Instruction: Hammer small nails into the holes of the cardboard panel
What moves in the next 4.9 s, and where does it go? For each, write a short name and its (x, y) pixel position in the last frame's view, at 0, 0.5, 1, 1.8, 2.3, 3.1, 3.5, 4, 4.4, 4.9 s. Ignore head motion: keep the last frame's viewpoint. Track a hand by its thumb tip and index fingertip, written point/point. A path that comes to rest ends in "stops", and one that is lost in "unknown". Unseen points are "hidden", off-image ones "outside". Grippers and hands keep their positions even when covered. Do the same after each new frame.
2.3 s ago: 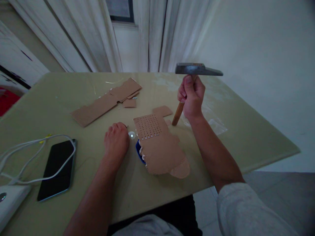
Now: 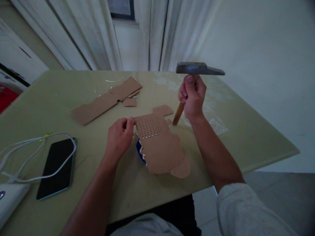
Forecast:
small nail: hidden hidden hidden hidden hidden hidden (125, 121) (153, 127) (156, 133) (158, 133)
left hand: (132, 118)/(134, 126) (140, 121)/(137, 130) (140, 121)/(138, 130) (138, 120)/(137, 128) (137, 119)/(135, 129) (135, 118)/(136, 125) (125, 115)/(123, 114) (148, 126)/(148, 125) (154, 132)/(154, 131) (156, 132)/(156, 131)

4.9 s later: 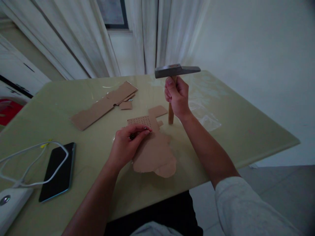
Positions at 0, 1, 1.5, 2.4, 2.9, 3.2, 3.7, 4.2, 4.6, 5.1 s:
hammer with wooden handle: (173, 85) (170, 87) (178, 84) (186, 83) (185, 83) (187, 92) (174, 118) (171, 124) (172, 123) (174, 123)
left hand: (149, 131)/(149, 130) (149, 132)/(150, 131) (148, 132)/(150, 131) (150, 133)/(151, 132) (150, 134)/(153, 133) (151, 133)/(154, 132) (151, 132)/(156, 131) (152, 133)/(155, 132) stops
right hand: (167, 76)/(167, 87) (164, 79)/(164, 90) (175, 74)/(176, 88) (181, 73)/(183, 87) (174, 80)/(181, 95) (180, 88)/(185, 101) (166, 123)/(181, 129) (166, 126)/(178, 130) stops

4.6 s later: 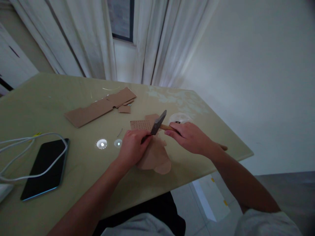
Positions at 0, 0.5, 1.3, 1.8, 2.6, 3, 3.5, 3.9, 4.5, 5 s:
hammer with wooden handle: (169, 128) (170, 129) (167, 133) (167, 130) (190, 112) (198, 118) (202, 114) (191, 110) (173, 115) (164, 121)
small nail: (120, 133) (120, 133) (120, 133) (120, 133) (120, 133) (120, 128) (120, 122) (114, 125) stops
left hand: (150, 136)/(153, 135) (150, 136)/(153, 137) (156, 143)/(152, 132) (155, 141)/(150, 125) (119, 129)/(116, 130) (119, 130)/(117, 134) (118, 124)/(119, 124) (118, 120)/(117, 120) (119, 120)/(118, 120) (121, 120)/(120, 120)
right hand: (165, 130)/(173, 135) (166, 130)/(173, 136) (164, 135)/(170, 138) (161, 134)/(167, 138) (187, 110)/(183, 118) (195, 116)/(188, 122) (198, 114)/(191, 121) (185, 113)/(184, 119) (170, 118)/(170, 121) (165, 124)/(163, 126)

